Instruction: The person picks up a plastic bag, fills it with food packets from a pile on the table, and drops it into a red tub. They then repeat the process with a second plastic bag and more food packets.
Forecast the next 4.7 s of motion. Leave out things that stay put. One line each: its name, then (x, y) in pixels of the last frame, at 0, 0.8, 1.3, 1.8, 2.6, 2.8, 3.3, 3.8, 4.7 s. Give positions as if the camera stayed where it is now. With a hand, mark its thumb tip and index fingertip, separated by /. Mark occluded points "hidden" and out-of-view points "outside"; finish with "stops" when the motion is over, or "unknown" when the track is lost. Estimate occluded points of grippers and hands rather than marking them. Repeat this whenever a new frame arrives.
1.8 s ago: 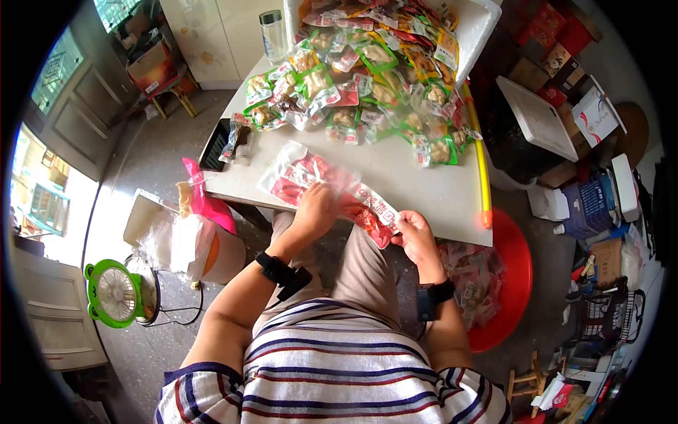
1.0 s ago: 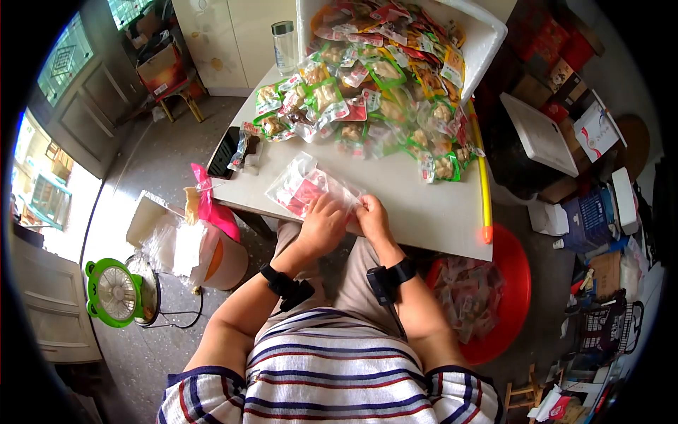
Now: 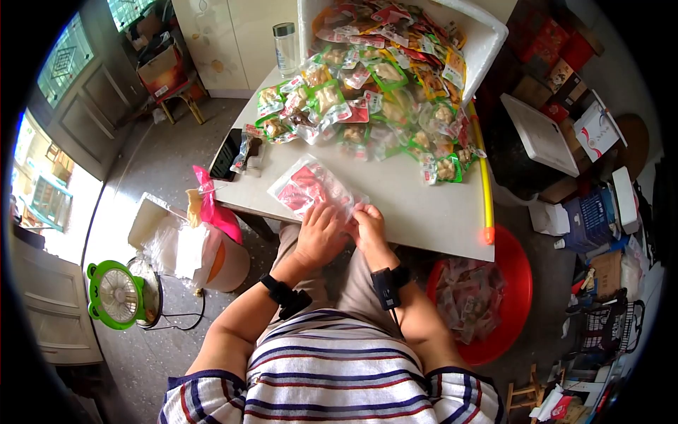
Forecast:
clear plastic bag: (318, 193) (351, 188) (389, 247) (499, 278) (478, 302) (502, 287) hidden hidden hidden
red snack packet: (320, 190) (347, 188) (391, 249) (494, 282) (475, 303) (499, 289) hidden hidden hidden
red snack packet: (301, 194) (332, 188) (384, 248) (489, 284) (472, 304) (497, 291) hidden hidden hidden
left hand: (341, 235)/(342, 217) (319, 182)/(323, 176) (370, 232)/(382, 229) (321, 260)/(322, 257) (311, 265)/(311, 261) (311, 266)/(311, 262) (305, 263)/(305, 259) (230, 248)/(230, 248) (188, 261)/(187, 261)
right hand: (353, 209)/(355, 206) (385, 188)/(385, 185) (412, 251)/(419, 247) (514, 287)/(512, 288) (493, 310)/(495, 310) (511, 294)/(511, 294) (443, 296)/(444, 294) (383, 272)/(383, 266) (368, 271)/(366, 265)

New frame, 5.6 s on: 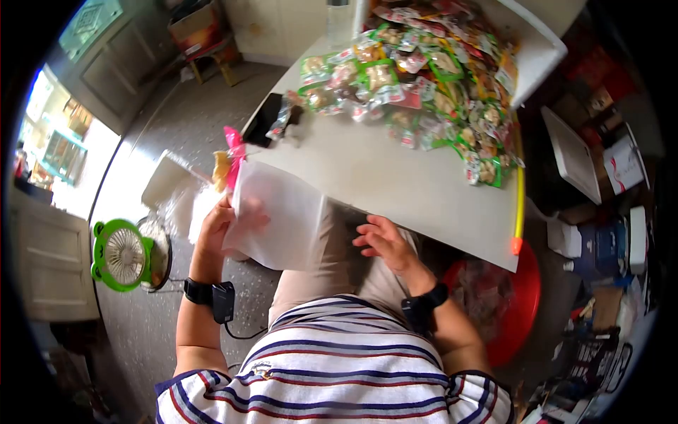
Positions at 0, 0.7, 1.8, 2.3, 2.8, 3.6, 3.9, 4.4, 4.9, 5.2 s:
clear plastic bag: (275, 215) (370, 187) (375, 183) (364, 172) (365, 173) (365, 174) (373, 176) (380, 174) (390, 171) (396, 171)
green snack packet: (484, 172) (484, 172) (484, 172) (484, 172) (496, 166) (425, 195) (416, 199) (406, 201) (393, 182) (385, 169)
left hand: (233, 214)/(246, 203) (360, 181)/(358, 162) (387, 193)/(380, 195) (379, 186)/(375, 187) (385, 198)/(379, 194) (389, 198)/(385, 196) (392, 201)/(390, 197) (395, 208)/(401, 197) (397, 208)/(403, 201) (402, 208)/(409, 203)
right hand: (369, 233)/(368, 219) (401, 185)/(413, 174) (396, 184)/(396, 177) (432, 170)/(445, 162) (482, 176)/(485, 172) (443, 198)/(441, 191) (433, 200)/(429, 193) (425, 203)/(418, 200) (407, 202)/(406, 201) (410, 197)/(408, 192)

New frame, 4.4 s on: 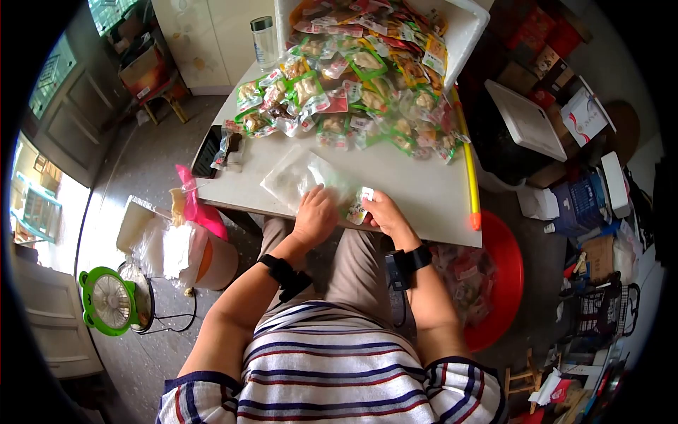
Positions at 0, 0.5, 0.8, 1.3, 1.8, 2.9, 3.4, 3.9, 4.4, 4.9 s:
clear plastic bag: (307, 181) (314, 176) (322, 175) (327, 172) (327, 170) (324, 174) (326, 183) (326, 185) stops
green snack packet: (345, 201) (328, 186) (321, 176) (322, 162) (321, 160) (318, 166) (318, 171) (315, 172) (313, 176) (310, 177)
green snack packet: (407, 139) (407, 139) (407, 139) (407, 139) (405, 135) (371, 215) (367, 217) (354, 206) (332, 202) (317, 192)
left hand: (333, 210)/(336, 198) (334, 209)/(338, 202) (339, 209)/(343, 202) (341, 213)/(339, 200) (337, 209)/(336, 200) (333, 204)/(332, 204) (347, 216)/(348, 211) (340, 222)/(341, 216) (344, 227)/(344, 219) (344, 229)/(346, 220)
right hand: (363, 200)/(357, 198) (344, 202)/(343, 201) (348, 197)/(345, 193) (351, 197)/(345, 196) (409, 155)/(418, 149) (395, 219)/(390, 217) (385, 215)/(379, 210) (371, 209)/(366, 199) (353, 219)/(350, 204) (354, 206)/(349, 195)

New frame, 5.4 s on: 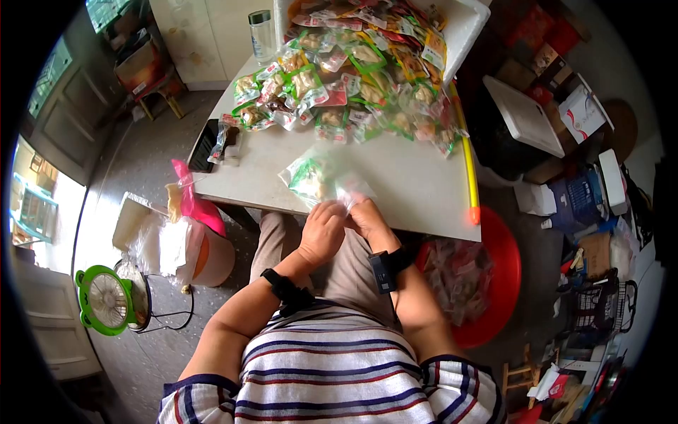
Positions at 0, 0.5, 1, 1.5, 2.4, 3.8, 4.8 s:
clear plastic bag: (323, 180) (318, 187) (342, 199) (435, 269) (476, 273) hidden hidden
green snack packet: (309, 170) (304, 177) (339, 196) (429, 267) (474, 272) hidden hidden
green snack packet: (312, 182) (304, 188) (333, 201) (431, 271) (476, 275) hidden hidden
left hand: (340, 224)/(344, 215) (340, 232)/(344, 218) (337, 235)/(351, 221) (342, 262)/(349, 255) (290, 258)/(291, 251) (201, 266)/(196, 260) (148, 248)/(150, 251)
right hand: (344, 199)/(338, 189) (351, 209)/(345, 207) (362, 228)/(362, 213) (457, 271)/(460, 271) (486, 283)/(486, 280) (391, 352)/(386, 347) (362, 289)/(359, 285)

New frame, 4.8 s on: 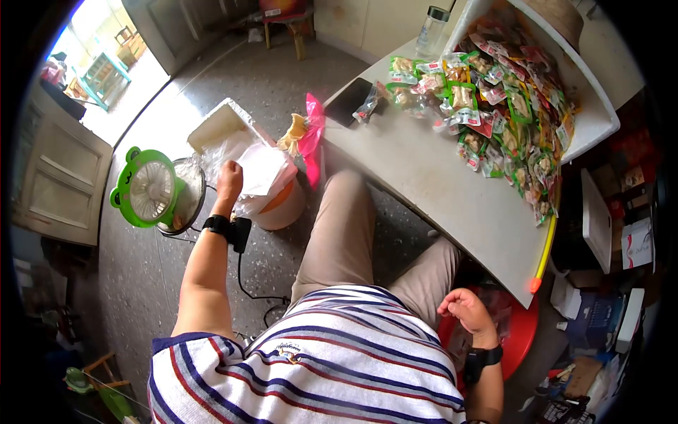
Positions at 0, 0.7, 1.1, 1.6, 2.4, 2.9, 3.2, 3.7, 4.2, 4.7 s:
clear plastic bag: (260, 170) (424, 192) (426, 186) (435, 180) (434, 190) (443, 187) (448, 190) (457, 184) (446, 184) (449, 188)
clear packet of brown meat: (371, 103) (371, 103) (371, 103) (379, 104) (462, 146) (472, 169) stops
clear packet of brown meat: hidden hidden hidden (455, 113) (455, 113) (455, 113) (449, 104) (488, 173) (463, 174) (463, 174)
left hand: (236, 163)/(236, 167) (373, 151)/(377, 154) (378, 157)/(379, 158) (372, 119)/(369, 112) (468, 178)/(470, 169) (443, 135)/(443, 118) (439, 122)/(437, 116) (491, 204)/(499, 193) (449, 213)/(444, 211) (432, 184)/(431, 186)
right hand: (449, 305)/(446, 300) (446, 218)/(437, 207) (464, 206)/(470, 198) (471, 203)/(477, 197) (466, 206)/(472, 200) (466, 205)/(472, 199) (467, 206)/(472, 200) (471, 203)/(473, 201) (467, 206)/(470, 203) (453, 205)/(452, 199)

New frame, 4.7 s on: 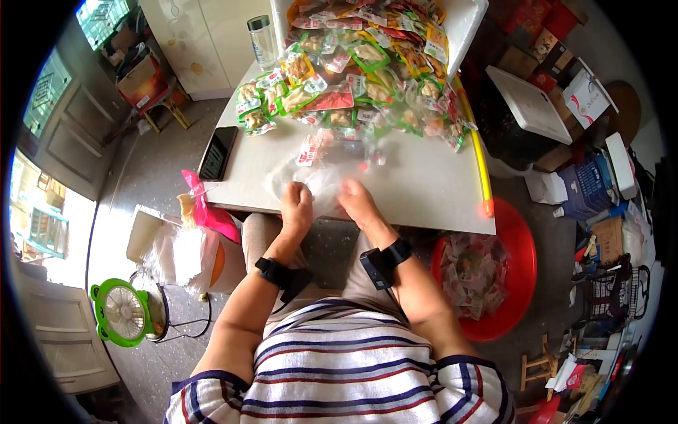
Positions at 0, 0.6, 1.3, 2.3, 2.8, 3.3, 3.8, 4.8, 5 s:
clear plastic bag: (312, 185) (309, 182) (314, 180) (321, 182) (321, 176) stops
clear packet of brown meat: (350, 147) (350, 147) (350, 147) (350, 147) (350, 147) (350, 147) (361, 150) (386, 181) (399, 185)
clear packet of brown meat: (333, 159) (325, 162) (400, 198) (323, 180) (322, 171) (323, 164) (322, 166) (317, 168) (316, 167)
left hand: (304, 189)/(307, 190) (329, 211)/(331, 197) (346, 199)/(345, 193) (347, 208)/(345, 207) (341, 202)/(341, 198) (338, 203)/(340, 201) (336, 210)/(339, 206) (343, 205)/(341, 204) (342, 203)/(339, 203)
right hand: (336, 194)/(335, 188) (354, 162)/(360, 156) (439, 207)/(441, 204) (354, 205)/(354, 205) (345, 197)/(345, 196) (377, 168)/(379, 160) (371, 172)/(381, 164) (396, 199)/(401, 191) (417, 198)/(413, 194)

